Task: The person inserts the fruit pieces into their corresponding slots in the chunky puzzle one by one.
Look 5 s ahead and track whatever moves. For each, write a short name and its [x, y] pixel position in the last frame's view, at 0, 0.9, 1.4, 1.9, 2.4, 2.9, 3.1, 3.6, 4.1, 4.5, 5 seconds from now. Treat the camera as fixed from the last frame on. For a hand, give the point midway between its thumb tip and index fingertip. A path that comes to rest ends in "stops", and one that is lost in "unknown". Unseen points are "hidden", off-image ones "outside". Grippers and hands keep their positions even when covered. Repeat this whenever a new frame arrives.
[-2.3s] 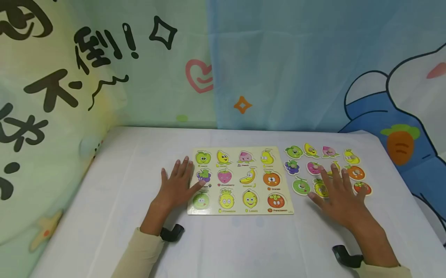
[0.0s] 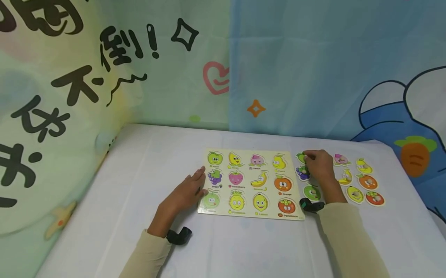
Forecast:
green apple puzzle piece: [304, 158] [263, 148] [227, 158] [215, 155] stops
right hand: [311, 153] [272, 147] [238, 156] [227, 154] [225, 154] [225, 156] [225, 155] [225, 155] [226, 155] [238, 152] [269, 145]

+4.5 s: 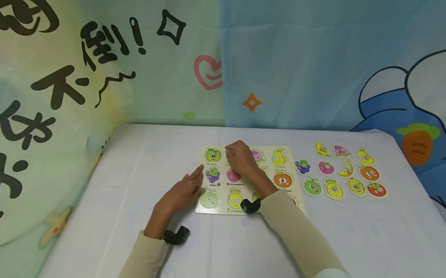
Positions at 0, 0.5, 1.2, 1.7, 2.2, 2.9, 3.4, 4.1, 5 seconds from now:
yellow mango puzzle piece: [322, 148] [322, 148] [322, 148] [322, 148] [321, 148] [318, 148] [308, 142] [276, 147] [247, 150]
right hand: [235, 149] [267, 141] [306, 139] [327, 143] [330, 147] [327, 147] [315, 140] [284, 145] [256, 151]

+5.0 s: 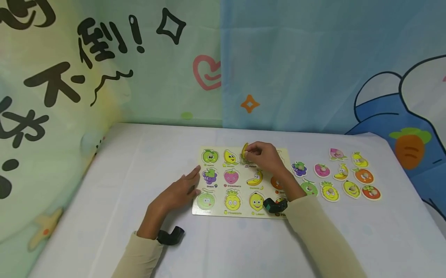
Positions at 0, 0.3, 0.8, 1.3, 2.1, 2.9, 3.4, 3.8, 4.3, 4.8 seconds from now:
yellow mango puzzle piece: [245, 151] [237, 153] [231, 153] stops
right hand: [254, 152] [246, 154] [242, 154] [237, 156] [237, 156] [259, 152] [288, 147] [312, 146] [340, 145] [347, 149]

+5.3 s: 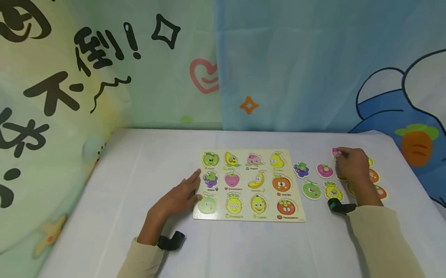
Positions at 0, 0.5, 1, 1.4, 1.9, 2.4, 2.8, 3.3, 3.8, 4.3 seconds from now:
pink peach puzzle piece: [337, 152] [333, 153] [326, 150] [316, 148] [295, 150] [271, 154] [260, 156] [255, 157] stops
right hand: [343, 150] [339, 151] [333, 148] [322, 146] [302, 149] [279, 152] [268, 154] [265, 156] [262, 156] [260, 158]

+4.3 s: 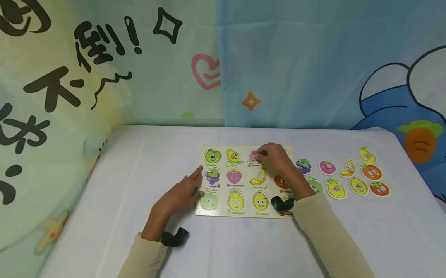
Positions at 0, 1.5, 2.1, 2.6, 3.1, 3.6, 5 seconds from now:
yellow pear puzzle piece: [367, 156] [367, 156] [367, 156] [367, 156] [367, 156] [367, 156] [338, 149]
right hand: [262, 155] [275, 151] [311, 149] [344, 150] [369, 154] [378, 156] [344, 147]

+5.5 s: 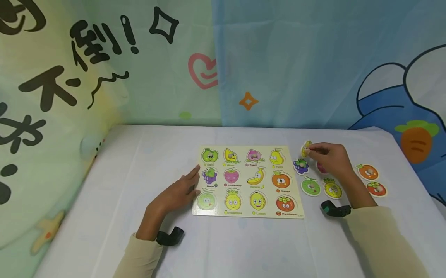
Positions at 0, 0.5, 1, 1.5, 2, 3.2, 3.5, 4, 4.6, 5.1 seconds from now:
yellow pear puzzle piece: [307, 149] [286, 152] [278, 156] stops
purple grape puzzle piece: [301, 166] [301, 166] [301, 166] [301, 166] [301, 166] [301, 166] [301, 166] [298, 166] [299, 163] [279, 159]
right hand: [313, 149] [294, 153] [286, 156] [283, 155] [284, 156] [288, 153] [296, 153] [305, 163] [306, 161] [288, 157]

